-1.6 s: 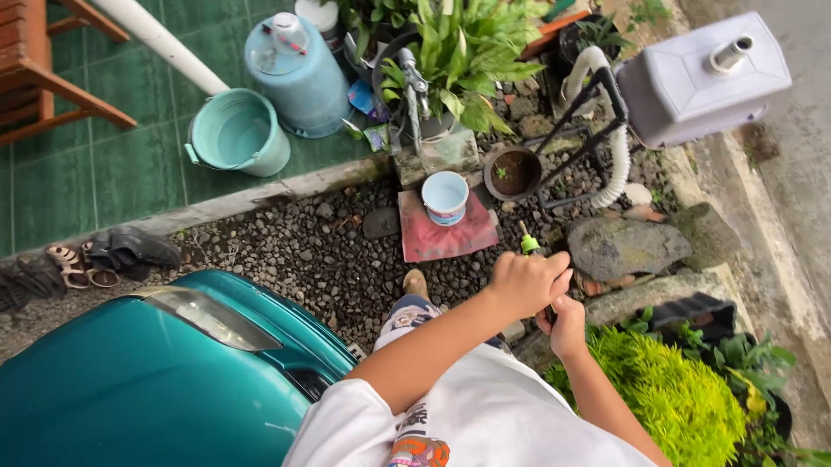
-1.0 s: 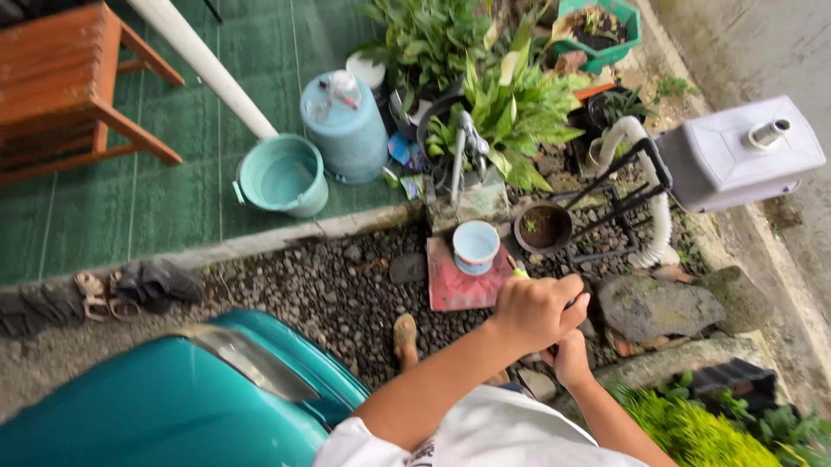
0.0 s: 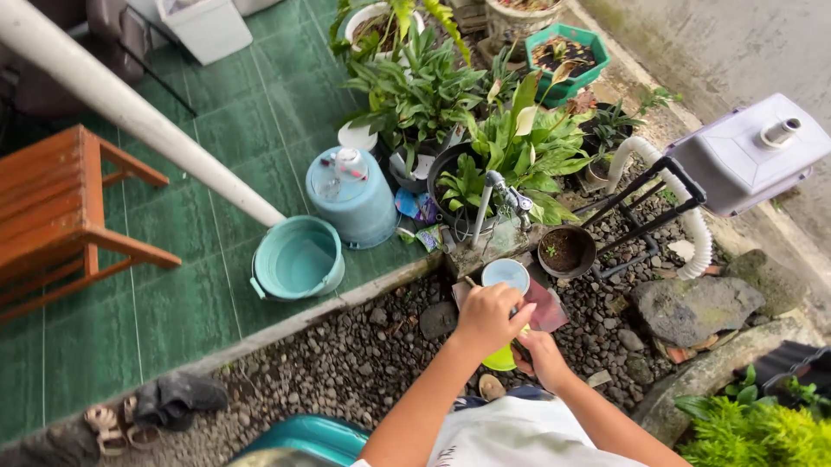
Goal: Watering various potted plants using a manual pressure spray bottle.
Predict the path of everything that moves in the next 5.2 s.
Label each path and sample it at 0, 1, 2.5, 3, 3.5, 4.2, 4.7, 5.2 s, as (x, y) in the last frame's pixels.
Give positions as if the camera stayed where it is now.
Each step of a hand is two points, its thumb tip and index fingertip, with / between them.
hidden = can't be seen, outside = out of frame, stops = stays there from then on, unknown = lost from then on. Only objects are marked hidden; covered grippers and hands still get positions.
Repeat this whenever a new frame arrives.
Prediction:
lime green pressure spray bottle: (503, 348) (281, 351) (57, 327) outside outside outside outside outside
left hand: (534, 309)/(518, 309) (267, 364)/(283, 343) (77, 362)/(106, 349) (24, 256)/(58, 246) outside outside outside outside
right hand: (522, 331)/(520, 354) (279, 335)/(293, 348) outside/(10, 301) outside outside outside outside outside

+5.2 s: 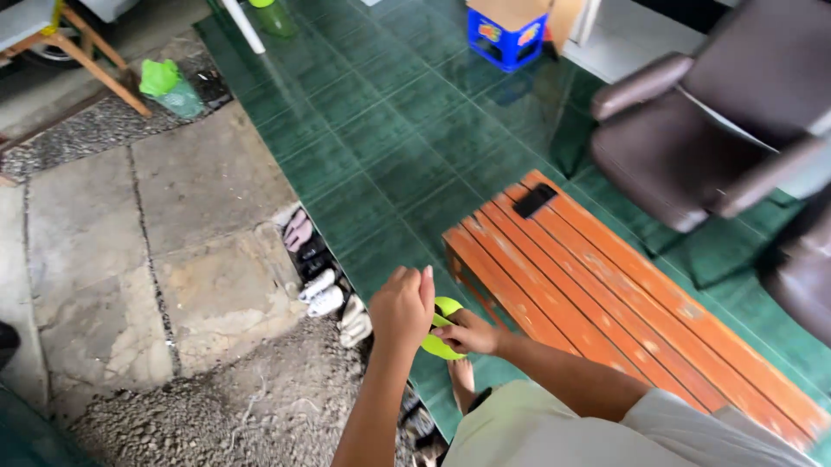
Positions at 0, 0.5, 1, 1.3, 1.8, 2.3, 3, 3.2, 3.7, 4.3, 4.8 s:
lime green pressure spray bottle: (443, 328) (389, 169) (366, 75) (365, 51) outside outside outside outside outside outside (410, 24)
left hand: (429, 271)/(418, 289) (377, 104)/(364, 124) (348, 35)/(344, 49) (358, 14)/(354, 15) (365, 37)/(382, 52) outside outside outside outside outside outside
right hand: (437, 335)/(443, 345) (397, 193)/(409, 206) (360, 95)/(372, 110) (364, 68)/(374, 81) outside/(375, 8) outside outside outside outside outside/(450, 9) (419, 56)/(409, 59)

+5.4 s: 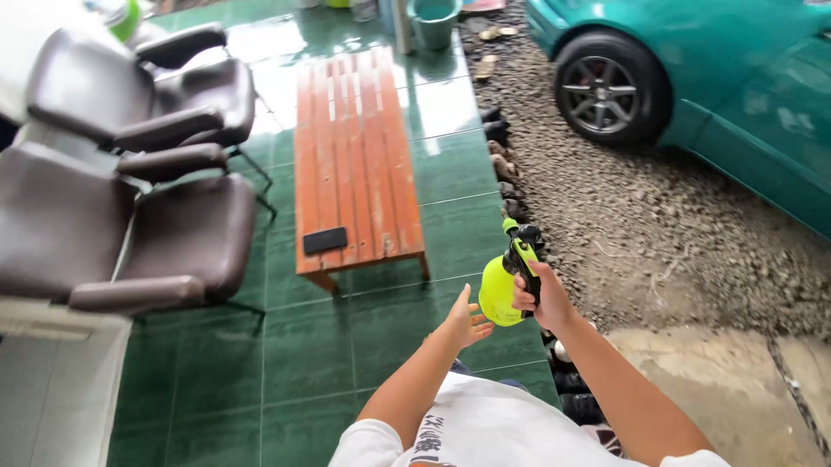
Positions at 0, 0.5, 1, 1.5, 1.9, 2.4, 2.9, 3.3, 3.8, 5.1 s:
lime green pressure spray bottle: (506, 284) (507, 199) (464, 85) (440, 6) outside outside outside outside outside outside
left hand: (467, 286)/(479, 305) (480, 203)/(508, 219) (434, 99)/(459, 117) (417, 21)/(443, 25) outside outside outside outside outside outside
right hand: (532, 260)/(526, 286) (531, 163)/(525, 184) (493, 31)/(482, 60) outside outside outside outside outside outside outside

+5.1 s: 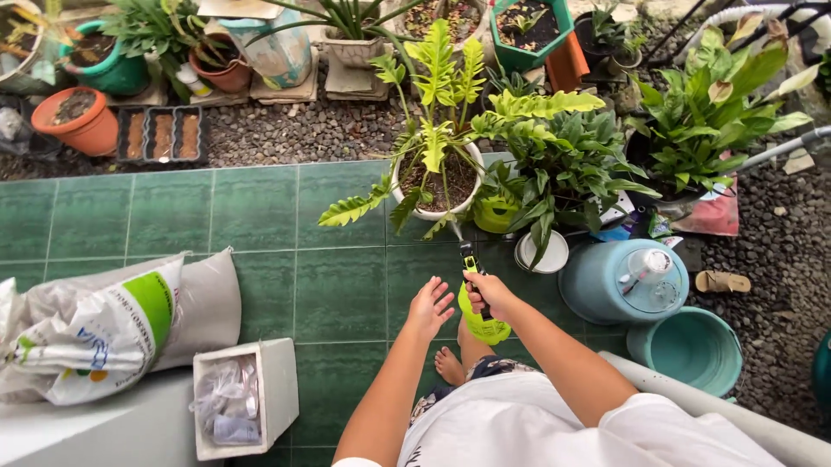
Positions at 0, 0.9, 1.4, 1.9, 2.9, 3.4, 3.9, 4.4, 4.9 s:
lime green pressure spray bottle: (480, 306) (490, 143) (470, 161) (413, 43) (406, 62) (531, 56) (539, 162) (602, 112) (613, 135)
left hand: (433, 278)/(440, 277) (451, 169)/(470, 180) (453, 160)/(478, 163) (391, 63)/(422, 73) (391, 75)/(417, 78) (521, 6)/outside (574, 87)/(565, 71) (665, 37)/(672, 20) (681, 74)/(679, 67)
right hand: (466, 272)/(471, 288) (512, 98)/(509, 122) (477, 103)/(474, 124) outside outside/(399, 9) (562, 11)/(541, 40) (542, 121)/(535, 140) (609, 91)/(601, 104) (624, 119)/(608, 137)

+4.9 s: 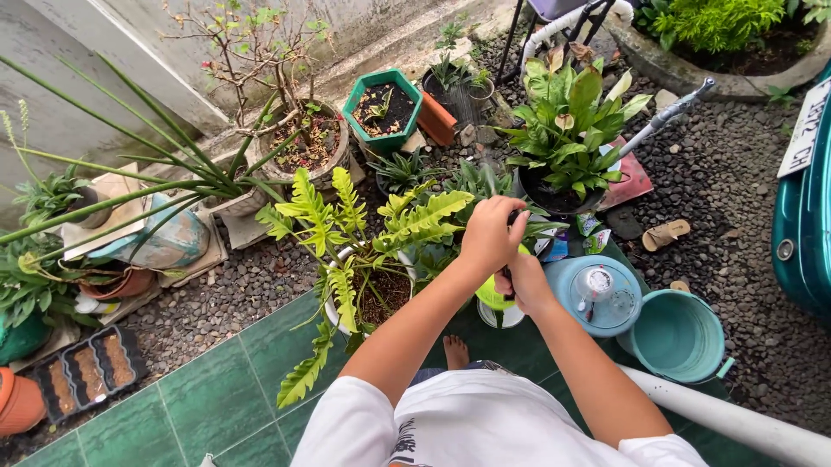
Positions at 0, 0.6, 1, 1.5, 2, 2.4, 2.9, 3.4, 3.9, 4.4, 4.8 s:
lime green pressure spray bottle: (500, 279) (475, 319) (450, 310) (402, 325) (329, 403) (180, 410) (187, 443) (169, 357) (148, 311) (142, 294) (128, 278)
left hand: (525, 215)/(521, 206) (475, 243)/(468, 243) (443, 239)/(436, 232) (380, 264)/(369, 253) (280, 336)/(278, 325) (181, 413)/(192, 392) (217, 414)/(242, 400) (162, 380)/(194, 369) (146, 333)/(180, 331) (146, 309)/(171, 303) (134, 294)/(156, 290)
right hand: (502, 248)/(497, 269) (469, 275)/(470, 300) (442, 269)/(445, 290) (392, 290)/(399, 307) (297, 345)/(309, 370) (141, 402)/(154, 432) (160, 394)/(173, 418) (126, 312)/(130, 334) (125, 259)/(120, 280) (125, 243)/(117, 262) (117, 228)/(106, 248)

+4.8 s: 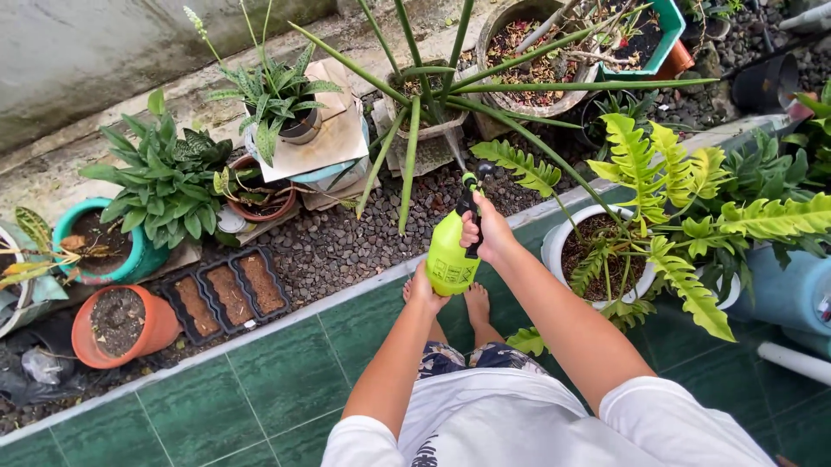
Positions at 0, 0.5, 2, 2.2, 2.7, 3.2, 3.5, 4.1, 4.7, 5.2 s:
lime green pressure spray bottle: (453, 249) (450, 250) (540, 243) (540, 232) (481, 195) (464, 186) (474, 196) (484, 214) (490, 223) (495, 228)
left hand: (426, 259)/(448, 257) (424, 251)/(424, 249) (579, 216)/(556, 222) (559, 192)/(543, 194) (436, 199)/(472, 204) (421, 195)/(441, 201) (435, 207)/(459, 211) (449, 230)/(474, 228) (454, 237)/(480, 236) (457, 239)/(484, 236)
right hand: (480, 192)/(469, 218) (471, 211)/(462, 239) (526, 247)/(523, 269) (528, 237)/(525, 256) (529, 139)/(524, 164) (517, 140)/(504, 157) (515, 147)/(506, 163) (517, 164)/(508, 182) (527, 174)/(518, 194) (537, 179)/(527, 199)

